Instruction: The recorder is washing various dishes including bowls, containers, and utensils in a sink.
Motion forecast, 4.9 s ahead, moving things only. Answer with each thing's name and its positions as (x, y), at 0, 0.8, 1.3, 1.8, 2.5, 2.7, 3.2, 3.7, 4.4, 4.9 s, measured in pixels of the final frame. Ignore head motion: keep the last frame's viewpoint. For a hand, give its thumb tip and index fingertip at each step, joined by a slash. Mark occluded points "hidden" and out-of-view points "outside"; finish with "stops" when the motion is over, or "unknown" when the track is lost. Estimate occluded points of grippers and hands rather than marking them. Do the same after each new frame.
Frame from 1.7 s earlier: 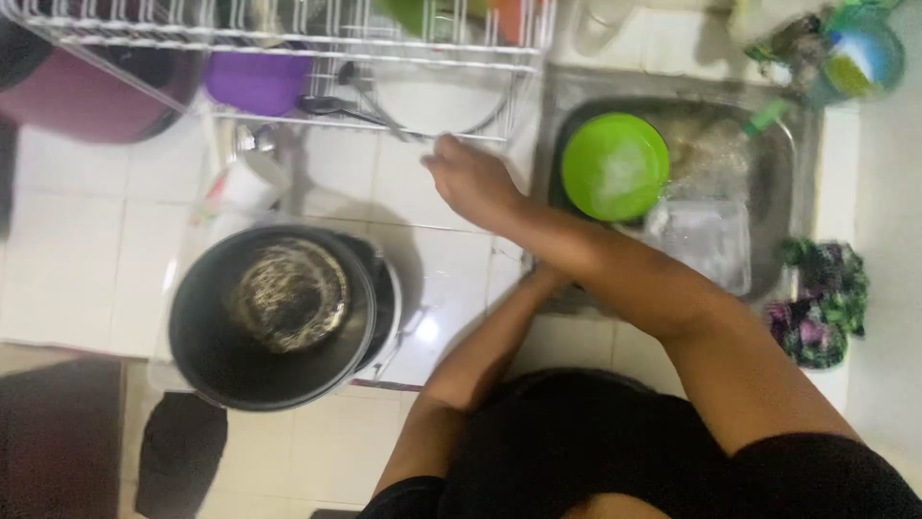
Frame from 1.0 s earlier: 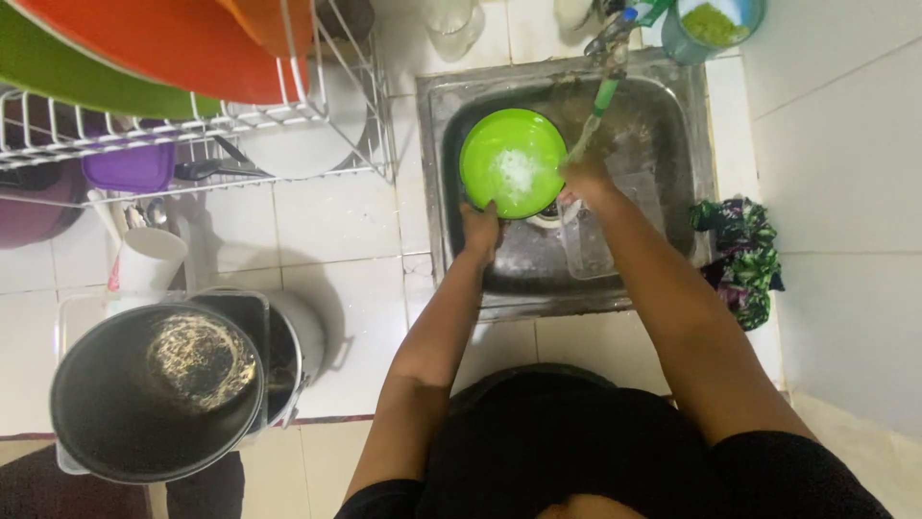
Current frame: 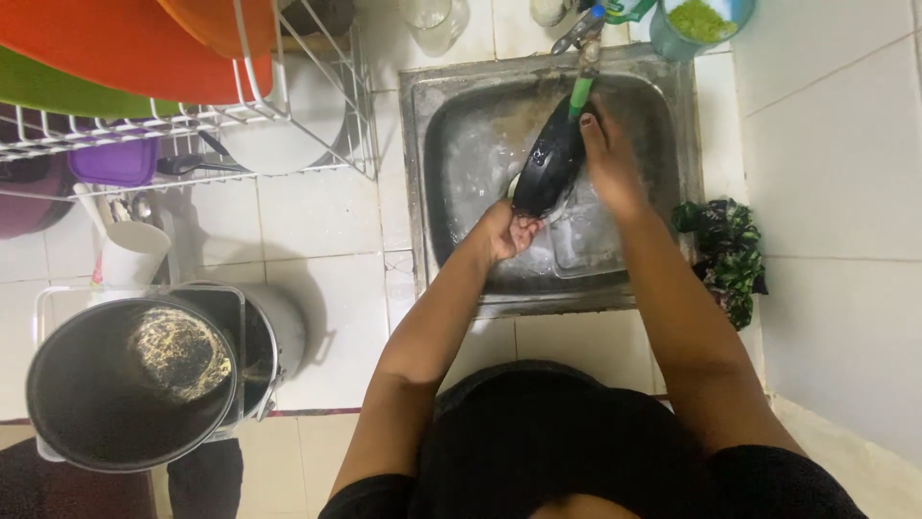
green and black bowl: (552, 159) (549, 141) (554, 158) (541, 162) (536, 174) (552, 153) (549, 153) (531, 180) (529, 160) (566, 159)
left hand: (524, 198)/(533, 211) (523, 138)/(550, 138) (550, 170)/(563, 175) (539, 186)/(549, 185) (465, 154)/(492, 154) (482, 150)/(483, 143) (604, 167)/(602, 125) (507, 115)/(513, 130) (480, 175)/(459, 147) (549, 210)/(549, 208)
right hand: (585, 119)/(592, 96) (535, 180)/(578, 128) (579, 113)/(567, 99) (557, 119)/(549, 103) (594, 131)/(568, 142) (626, 133)/(601, 143) (634, 146)/(605, 151) (599, 137)/(586, 145) (581, 146)/(564, 131) (613, 165)/(634, 125)

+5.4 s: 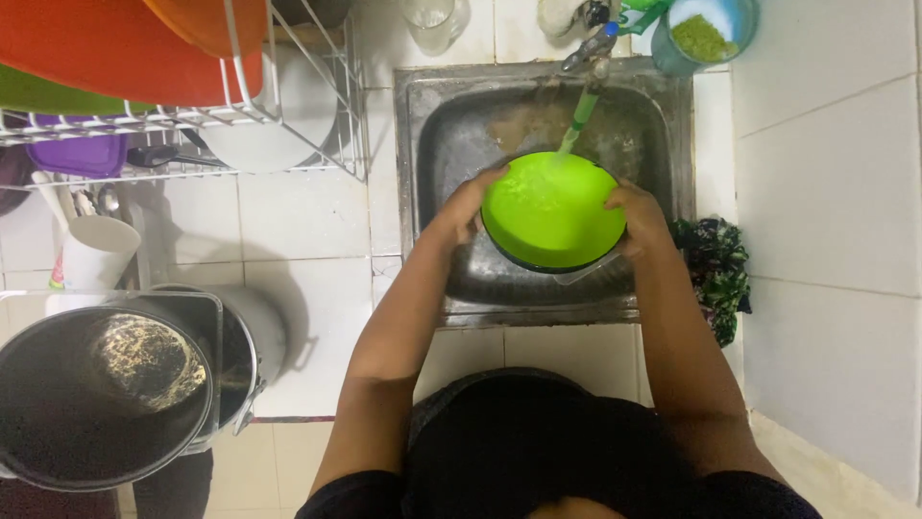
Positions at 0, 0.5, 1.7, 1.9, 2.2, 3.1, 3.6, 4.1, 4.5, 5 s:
green and black bowl: (553, 212) (545, 192) (534, 182) (541, 187) (528, 179) (499, 218) (338, 242) (216, 137) (270, 67) (272, 77)
left hand: (502, 171)/(509, 174) (500, 161)/(499, 145) (475, 177)/(475, 162) (477, 189)/(483, 178) (485, 197)/(475, 180) (499, 230)/(496, 221) (491, 251)/(473, 214) (481, 257)/(491, 234) (486, 249)/(495, 233) (499, 250)/(508, 236)
right hand: (607, 200)/(596, 178) (553, 157)/(560, 152) (586, 183)/(601, 164) (581, 197)/(568, 188) (567, 195)/(570, 165) (533, 274)/(519, 223) (376, 273)/(324, 265) (235, 171)/(176, 154) (277, 105)/(250, 65) (207, 153)/(196, 122)

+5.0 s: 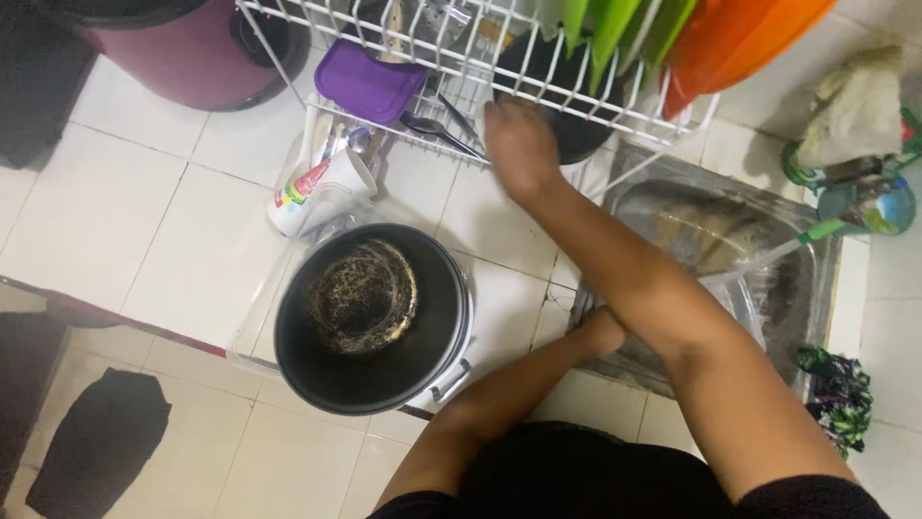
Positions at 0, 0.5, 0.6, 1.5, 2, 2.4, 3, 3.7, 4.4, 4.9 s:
white printed cup: (323, 192) (323, 192) (323, 192) (323, 192) (323, 192) (289, 203) (342, 190) (512, 257) (586, 272) (755, 299)
deep clear plastic container: hidden hidden hidden (346, 158) (346, 168) (326, 180) (381, 198) (532, 272) (578, 285) (705, 281)
bunch of utensils: (343, 141) (343, 141) (343, 141) (343, 141) (343, 141) (323, 154) (402, 187) (574, 279) (640, 331) (778, 358)
black serving spoon: (435, 131) (421, 121) (421, 122) (415, 117) (425, 114) stops
left hand: (648, 319)/(655, 310) (638, 317)/(640, 299) (637, 315)/(639, 300) (634, 305)/(642, 293) (554, 270)/(565, 269) (461, 299)/(478, 288) (424, 335)/(437, 325) (499, 309)/(488, 303) (548, 310)/(540, 302) (691, 313)/(676, 307)
right hand: (491, 128)/(499, 100) (451, 107)/(441, 96) (453, 113)/(448, 104) (450, 136)/(449, 128) (385, 179)/(357, 156) (374, 188)/(348, 180) (411, 239)/(407, 231) (544, 317)/(555, 314) (597, 301)/(608, 274) (724, 315)/(700, 312)

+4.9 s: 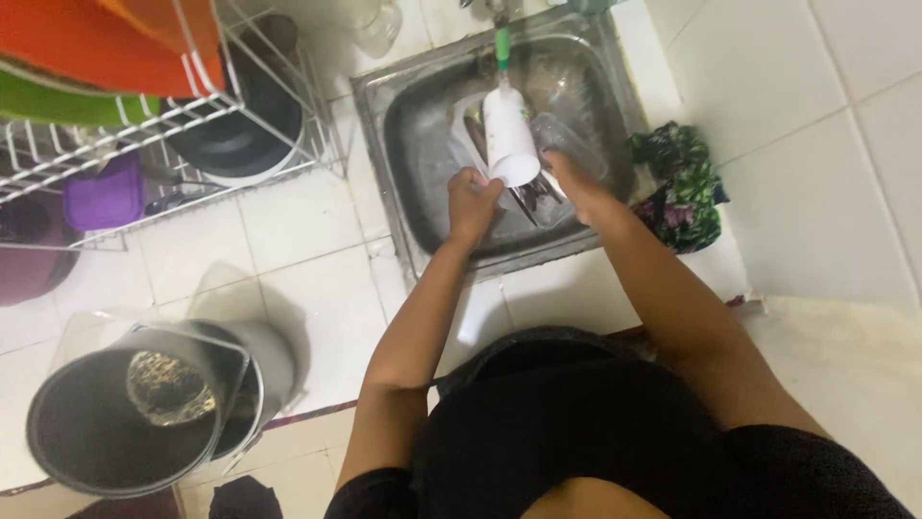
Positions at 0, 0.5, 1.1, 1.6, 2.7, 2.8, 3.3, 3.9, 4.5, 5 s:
white printed cup: (509, 137) (558, 141) (571, 146) (574, 144) (564, 152) stops
deep clear plastic container: (490, 144) (520, 133) (516, 122) (447, 148) (526, 115) (523, 121) (497, 118) (480, 117) (467, 132) (520, 131)
bunch of utensils: (524, 190) (552, 178) (524, 164) stops
left hand: (498, 183)/(482, 188) (535, 180)/(518, 171) (516, 186)/(508, 177) (468, 193)/(454, 192) (492, 166)/(495, 162) (491, 168)/(492, 162) (454, 155)/(434, 132) (448, 153)/(428, 109) (435, 158)/(439, 165) (489, 126)/(505, 135)
right hand: (544, 155)/(536, 163) (570, 141)/(558, 148) (558, 171)/(589, 139) (555, 172)/(594, 132) (549, 151)/(568, 97) (544, 158)/(562, 106) (546, 132)/(549, 104) (512, 108)/(509, 99) (504, 97)/(500, 89) (470, 55)/(454, 55)

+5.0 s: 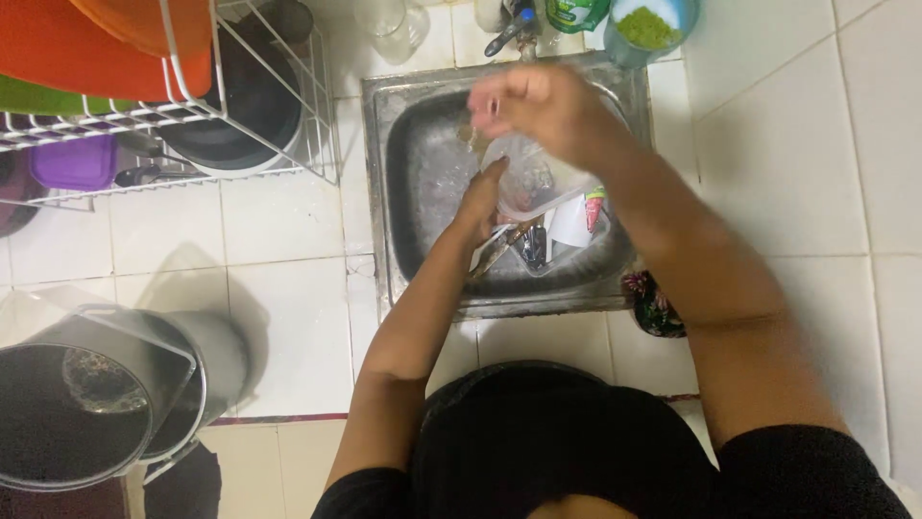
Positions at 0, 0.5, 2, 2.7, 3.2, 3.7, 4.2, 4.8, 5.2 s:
deep clear plastic container: (536, 173) (519, 179) (487, 183) (471, 186) (487, 206) (497, 224) (507, 250) (499, 246) (497, 244)
green sponge: (647, 29) (647, 29) (629, 7) outside (592, 54) (476, 241) (473, 280) (495, 225) (501, 245)
left hand: (505, 160)/(521, 170) (472, 179)/(471, 187) (494, 230)/(452, 186) (477, 219)/(426, 196) (454, 218)/(435, 215) (443, 238)/(449, 219) (456, 257)/(461, 232) (470, 257)/(451, 225) (472, 257)/(447, 222)
right hand: (496, 103)/(479, 98) (488, 59)/(499, 31) (621, 30)/(634, 4) outside (578, 60)/(583, 46) (486, 254)/(474, 232) (482, 251)/(476, 241) (511, 231)/(508, 221) (510, 244)/(516, 240)

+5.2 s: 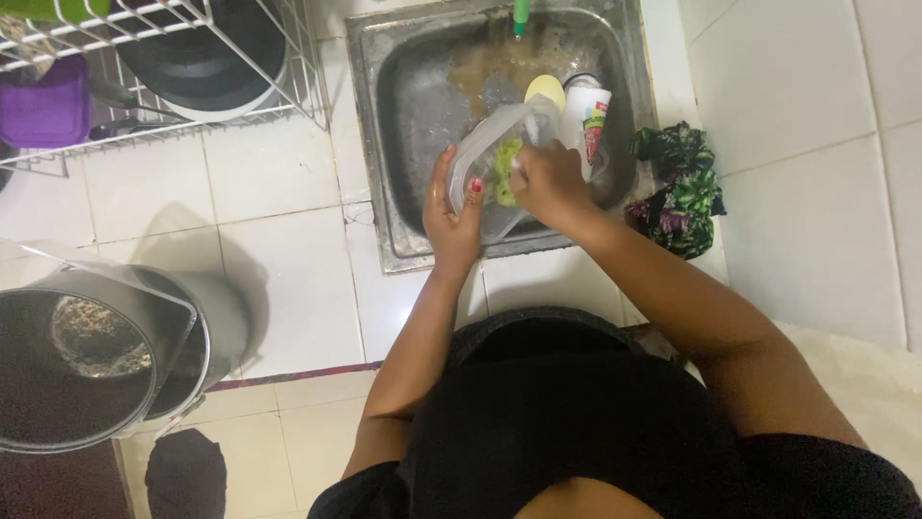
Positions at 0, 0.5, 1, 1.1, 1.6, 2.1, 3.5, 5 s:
deep clear plastic container: (504, 166) (505, 152) (515, 150) (516, 154) (508, 163) (514, 152) (500, 147) (506, 150)
green sponge: (507, 170) (468, 188) (477, 154) (481, 154) (489, 173) (476, 169) (522, 106) (534, 152)
left hand: (480, 180)/(451, 148) (463, 179)/(444, 149) (461, 179)/(450, 153) (468, 181)/(451, 156) (477, 189)/(453, 158) (469, 191)/(445, 160) (510, 191)/(465, 138) (488, 177)/(453, 136)
right hand: (514, 174)/(520, 170) (474, 185)/(472, 180) (492, 181)/(488, 160) (496, 179)/(487, 157) (499, 205)/(497, 185) (491, 182)/(492, 158) (525, 133)/(525, 95) (515, 146)/(547, 131)

